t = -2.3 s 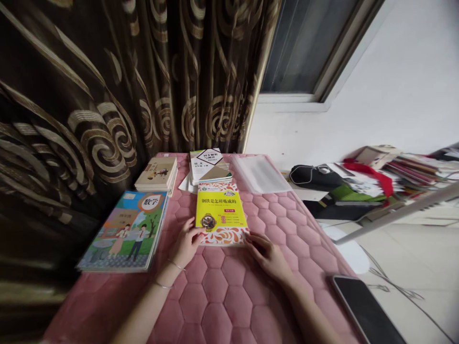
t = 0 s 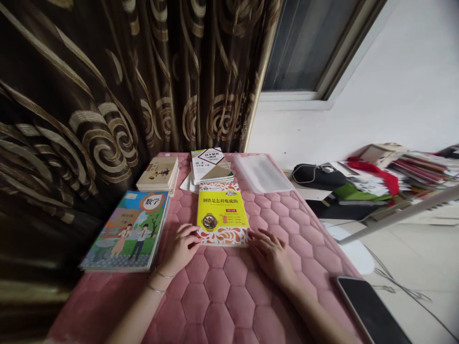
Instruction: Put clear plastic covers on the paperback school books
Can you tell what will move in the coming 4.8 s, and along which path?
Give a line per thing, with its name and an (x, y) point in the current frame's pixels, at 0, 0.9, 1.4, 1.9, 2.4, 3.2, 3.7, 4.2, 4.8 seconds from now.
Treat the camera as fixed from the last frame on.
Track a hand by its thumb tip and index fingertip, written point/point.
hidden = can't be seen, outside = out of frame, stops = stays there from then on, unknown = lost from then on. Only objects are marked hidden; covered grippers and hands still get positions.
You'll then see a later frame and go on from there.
yellow paperback book with red-and-white patterned borders: (222, 211) (222, 211) (222, 211) (224, 228) (231, 221) (227, 220) stops
left hand: (199, 239)/(203, 244) (195, 241)/(200, 242) (200, 220)/(198, 218) (196, 222)/(195, 219) (208, 198)/(210, 197) (192, 243)/(196, 233) (190, 242)/(196, 235) (189, 243)/(192, 233) (187, 242)/(191, 236)
right hand: (252, 245)/(246, 242) (250, 244)/(244, 243) (241, 208)/(243, 216) (241, 227)/(249, 238) (222, 239)/(222, 245) (260, 246)/(256, 235) (260, 244)/(256, 236) (263, 244)/(264, 234) (265, 246)/(264, 243)

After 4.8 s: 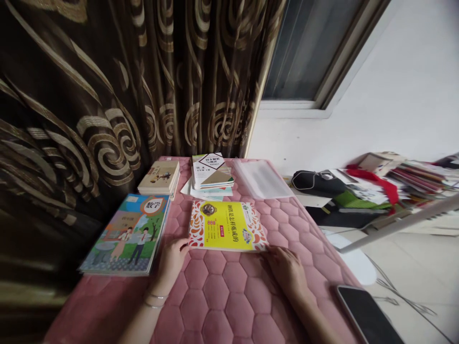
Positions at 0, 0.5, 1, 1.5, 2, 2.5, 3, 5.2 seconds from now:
yellow paperback book with red-and-white patterned borders: (226, 225) (226, 225) (226, 225) (226, 225) (226, 225) (226, 225) (226, 225) (227, 244)
left hand: (187, 246)/(191, 241) (196, 248)/(203, 240) (216, 245)/(221, 249) (189, 244)/(196, 248) (208, 247)/(213, 247) (199, 244)/(203, 247) (188, 241)/(195, 245) (205, 221)/(202, 227)
right hand: (265, 252)/(264, 250) (260, 253)/(261, 250) (228, 248)/(224, 246) (270, 251)/(262, 248) (245, 251)/(243, 245) (250, 247)/(246, 246) (271, 248)/(261, 247) (247, 230)/(250, 240)

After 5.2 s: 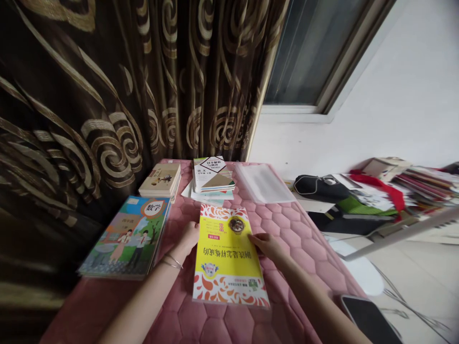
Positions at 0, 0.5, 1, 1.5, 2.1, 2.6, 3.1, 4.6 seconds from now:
yellow paperback book with red-and-white patterned borders: (227, 249) (225, 224) stops
left hand: (205, 225)/(202, 231) (204, 205)/(204, 206) (203, 220)/(201, 214) (200, 257)/(205, 239) (197, 253)/(204, 242) (213, 257)/(219, 257) (203, 253)/(206, 256) (196, 254)/(199, 255)
right hand: (248, 235)/(250, 245) (243, 214)/(244, 216) (246, 229)/(241, 220) (244, 239)/(239, 226) (245, 260)/(241, 251) (232, 260)/(228, 254) (241, 258)/(238, 256) (255, 259)/(249, 254)

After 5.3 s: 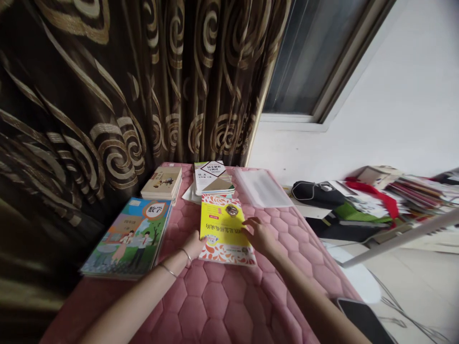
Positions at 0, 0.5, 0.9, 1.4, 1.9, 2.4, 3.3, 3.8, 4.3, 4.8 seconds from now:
right hand: (245, 228)/(242, 226) (251, 226)/(252, 229) (253, 232)/(252, 232) (254, 236)/(251, 232) (232, 250)/(227, 248) (244, 251)/(241, 251) (238, 253)/(234, 251) (238, 250)/(235, 251) (263, 255)/(255, 250) (225, 249)/(219, 247)

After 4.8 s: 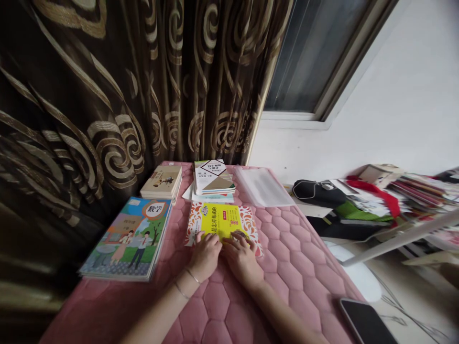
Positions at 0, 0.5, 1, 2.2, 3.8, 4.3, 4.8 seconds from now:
yellow paperback book with red-and-white patterned borders: (222, 225) (222, 225) (222, 226) (222, 256) (227, 229) (234, 226) (230, 224)
left hand: (218, 246)/(222, 251) (189, 245)/(195, 248) (208, 262)/(210, 261) (202, 242)/(197, 244) (208, 215)/(205, 221) (207, 229)/(203, 222) (205, 217)/(200, 215)
right hand: (226, 248)/(220, 246) (262, 254)/(255, 250) (241, 226)/(238, 221) (240, 251)/(247, 263) (245, 218)/(248, 230) (252, 234)/(256, 230) (254, 224)/(254, 228)

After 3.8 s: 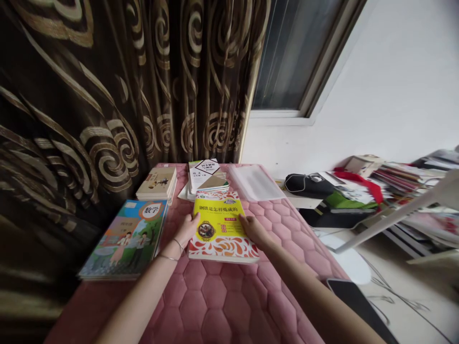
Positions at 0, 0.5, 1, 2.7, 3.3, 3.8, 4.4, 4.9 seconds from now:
yellow paperback book with red-and-white patterned borders: (221, 224) (227, 221) (223, 219) (132, 238) (135, 237) (133, 237) (128, 237) (128, 237)
left hand: (203, 213)/(200, 219) (202, 226)/(198, 219) (199, 215)/(195, 213) (110, 231)/(114, 227) (96, 251)/(104, 258) (96, 251)/(102, 261) (187, 250)/(196, 239) (201, 238)/(203, 228)
right hand: (237, 213)/(241, 224) (244, 227)/(248, 223) (246, 217)/(246, 221) (155, 226)/(157, 229) (146, 250)/(154, 235) (143, 249)/(154, 232) (206, 243)/(200, 240) (251, 194)/(248, 190)

